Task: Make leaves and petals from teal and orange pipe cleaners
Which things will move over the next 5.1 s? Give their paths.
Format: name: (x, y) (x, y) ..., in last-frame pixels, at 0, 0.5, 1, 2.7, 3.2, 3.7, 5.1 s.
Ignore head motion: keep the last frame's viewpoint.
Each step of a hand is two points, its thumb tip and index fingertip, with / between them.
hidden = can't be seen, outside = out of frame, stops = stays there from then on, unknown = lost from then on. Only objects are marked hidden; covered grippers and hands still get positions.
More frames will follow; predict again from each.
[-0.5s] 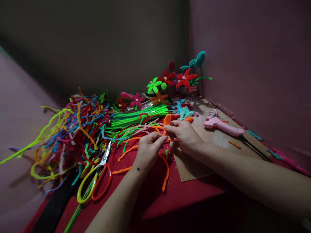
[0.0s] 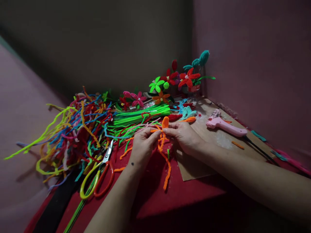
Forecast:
orange pipe cleaner flower: (163, 135) (161, 135) (163, 136) (156, 145) (157, 142) (160, 136) (158, 142)
scissors with yellow and red handles: (101, 169) (101, 169) (101, 169) (98, 170) (115, 165) (138, 159) (112, 155)
left hand: (161, 131)/(161, 134) (160, 133)/(160, 137) (166, 135)/(164, 142) (99, 176)/(95, 177) unknown
right hand: (163, 130)/(163, 132) (163, 127)/(164, 128) (163, 130)/(164, 132) (161, 137)/(164, 136) (161, 135)/(163, 133) (163, 137)/(166, 135) (159, 138)/(162, 138)

